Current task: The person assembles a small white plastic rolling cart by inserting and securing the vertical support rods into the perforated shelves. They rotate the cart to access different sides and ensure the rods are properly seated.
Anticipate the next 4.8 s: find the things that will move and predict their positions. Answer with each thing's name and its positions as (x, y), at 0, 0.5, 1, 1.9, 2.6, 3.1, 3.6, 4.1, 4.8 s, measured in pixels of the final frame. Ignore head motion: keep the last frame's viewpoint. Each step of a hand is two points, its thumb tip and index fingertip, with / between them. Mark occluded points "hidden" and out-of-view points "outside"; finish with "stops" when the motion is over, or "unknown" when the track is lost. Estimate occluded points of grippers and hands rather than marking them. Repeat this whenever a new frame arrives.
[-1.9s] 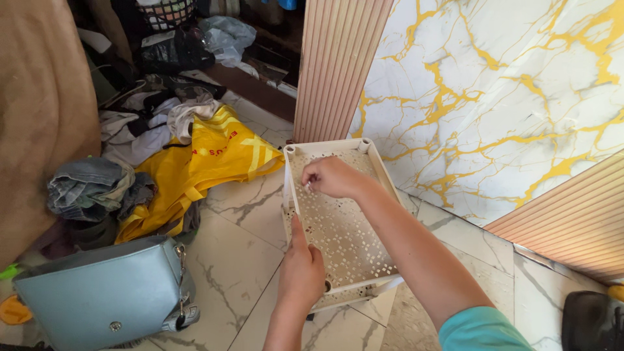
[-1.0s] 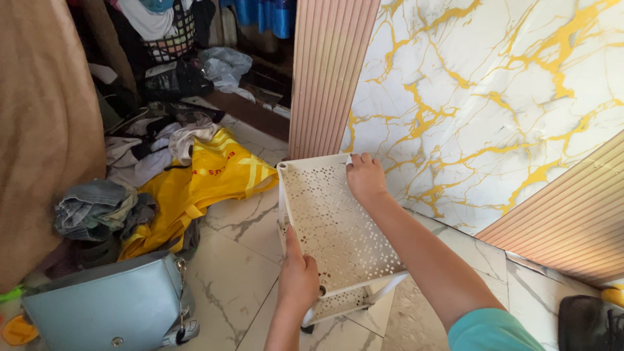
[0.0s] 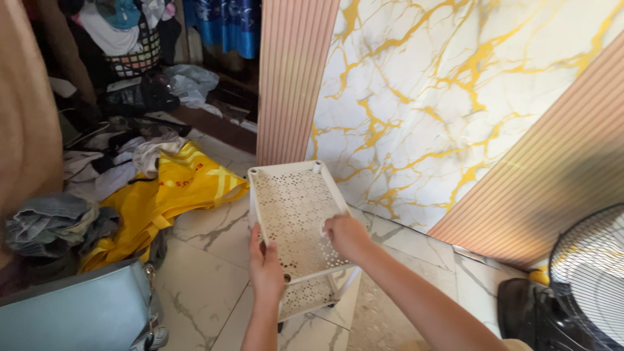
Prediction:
white plastic rolling cart: (299, 232) (303, 233) (300, 232) (298, 227) (302, 234) (306, 237) (304, 224) (282, 208) (272, 243)
small crumpled white wipe: (324, 227) (316, 250) (294, 211) (277, 176) (291, 213) (310, 248) (304, 237) (333, 176) (333, 230)
left hand: (272, 241)/(257, 224) (275, 243)/(261, 225) (278, 244)/(262, 222) (279, 247)/(260, 224) (277, 242)/(260, 222) (278, 240)/(263, 222) (335, 271)/(324, 255) (305, 251)/(292, 251) (238, 254)/(240, 251)
right hand: (331, 233)/(326, 232) (319, 247)/(315, 247) (298, 209)/(294, 209) (283, 176)/(280, 176) (300, 216)/(296, 215) (314, 248)/(311, 246) (314, 237)/(310, 236) (342, 183)/(341, 180) (338, 222)/(336, 221)

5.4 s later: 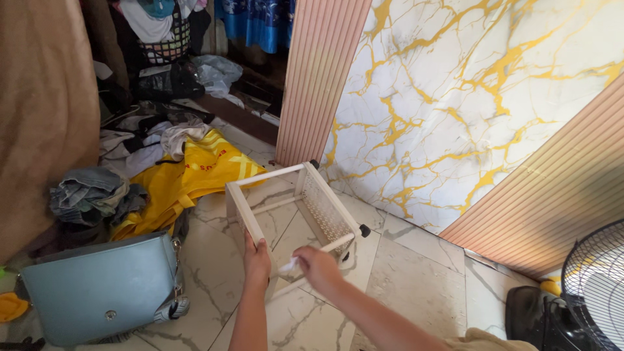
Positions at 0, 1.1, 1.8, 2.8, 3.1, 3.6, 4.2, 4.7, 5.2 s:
white plastic rolling cart: (293, 222) (292, 226) (290, 220) (293, 224) (292, 223) (299, 228) (290, 235) stops
small crumpled white wipe: (289, 265) hidden hidden hidden hidden (299, 266) (340, 245) (337, 231) (327, 203)
left hand: (262, 239)/(247, 225) (260, 243)/(244, 229) (258, 241)/(242, 230) (260, 241)/(244, 230) (261, 238)/(243, 227) (265, 249)/(239, 223) (252, 248)/(231, 221) stops
right hand: (300, 260)/(295, 255) (344, 258)/(340, 234) (291, 293)/(287, 258) (345, 258)/(341, 232) (325, 270)/(324, 243) (306, 271)/(298, 262) (347, 247)/(344, 242) (343, 241)/(338, 233) (333, 213)/(328, 206)

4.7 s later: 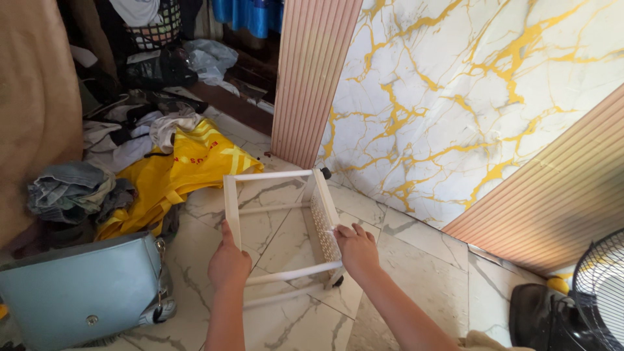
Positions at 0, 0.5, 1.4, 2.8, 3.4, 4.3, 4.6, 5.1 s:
small crumpled white wipe: (334, 230) (325, 199) (314, 165) (331, 212) (335, 224) (323, 176) (321, 168) (320, 167)
right hand: (341, 240)/(336, 231) (330, 210)/(325, 202) (319, 175)/(315, 166) (341, 231)/(334, 215) (347, 244)/(339, 228) (328, 194)/(325, 184) (325, 182)/(323, 173) (324, 177)/(321, 176)

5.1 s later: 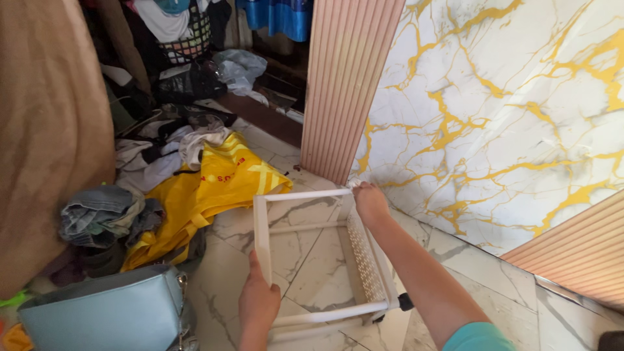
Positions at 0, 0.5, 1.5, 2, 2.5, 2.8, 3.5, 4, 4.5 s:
small crumpled white wipe: (354, 183) (331, 188) (290, 188) (338, 191) (337, 189) (322, 189) (289, 189) (287, 190) (332, 194)
left hand: (273, 287)/(247, 251) (278, 286)/(251, 250) (280, 283)/(253, 249) (279, 287)/(254, 250) (281, 283)/(254, 250) (280, 282)/(255, 249) (281, 283)/(256, 249) (283, 281)/(258, 246) (283, 282)/(262, 255)
right hand: (358, 195)/(356, 193) (341, 194)/(334, 187) (299, 198)/(290, 193) (345, 196)/(339, 191) (347, 198)/(339, 191) (331, 203)/(323, 193) (296, 215)/(288, 193) (300, 213)/(287, 194) (339, 198)/(335, 193)

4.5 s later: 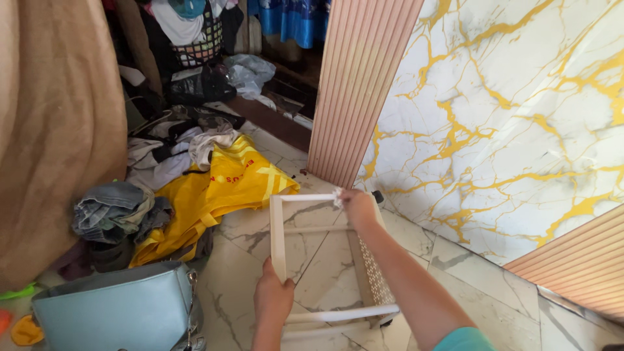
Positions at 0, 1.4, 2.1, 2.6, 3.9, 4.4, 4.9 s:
white plastic rolling cart: (331, 259) (346, 247) (344, 247) (343, 253) (340, 239) (340, 239) (352, 230)
small crumpled white wipe: (337, 197) (328, 274) (381, 248) (412, 233) (410, 226) (410, 225) (425, 270)
white plastic support rod: hidden (353, 265) (350, 266) (353, 278) (315, 263) (315, 255) (315, 255)
white plastic support rod: hidden (336, 191) (337, 187) (333, 194) (341, 180) (341, 180) (351, 190)
left hand: (290, 280)/(270, 253) (276, 268)/(276, 265) (348, 283)/(344, 261) (354, 284)/(344, 275) (320, 293)/(313, 265) (320, 263)/(329, 250) (286, 249)/(276, 229)
right hand: (344, 200)/(341, 195) (310, 276)/(312, 264) (410, 229)/(409, 214) (400, 233)/(407, 211) (399, 225)/(408, 205) (397, 230)/(408, 206) (414, 266)/(431, 239)

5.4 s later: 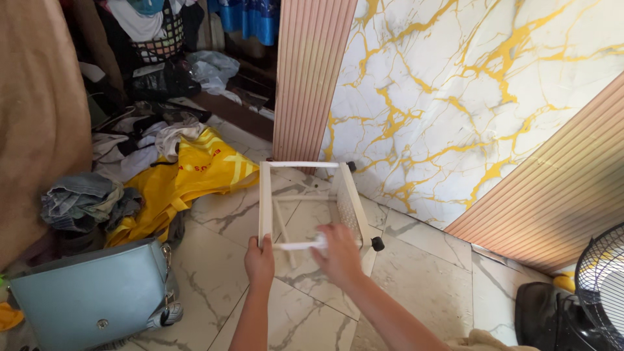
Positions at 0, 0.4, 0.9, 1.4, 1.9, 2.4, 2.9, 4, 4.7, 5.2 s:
white plastic rolling cart: (312, 207) (316, 214) (311, 210) (305, 214) (300, 215) (302, 210) (297, 213) (317, 214) (302, 209) (307, 210)
small crumpled white wipe: (320, 241) (323, 233) (328, 225) hidden hidden hidden hidden hidden hidden (340, 197)
white plastic support rod: (310, 245) (312, 244) (321, 235) (329, 242) (327, 242) (306, 245) (327, 214) stops
left hand: (267, 235)/(265, 243) (266, 239)/(263, 246) (261, 236)/(250, 230) (323, 259)/(320, 251) (320, 257)/(318, 262) (292, 246)/(296, 248) (285, 231)/(275, 208) (258, 226)/(257, 231) (235, 228)/(240, 233) (257, 222)/(244, 217)
right hand: (314, 250)/(319, 231) (277, 258)/(286, 250) (330, 229)/(325, 221) (344, 230)/(357, 216) (344, 233)/(353, 216) (347, 230)/(355, 214) (342, 234)/(350, 217) (304, 249)/(316, 235) (291, 254)/(303, 245) (333, 204)/(338, 194)

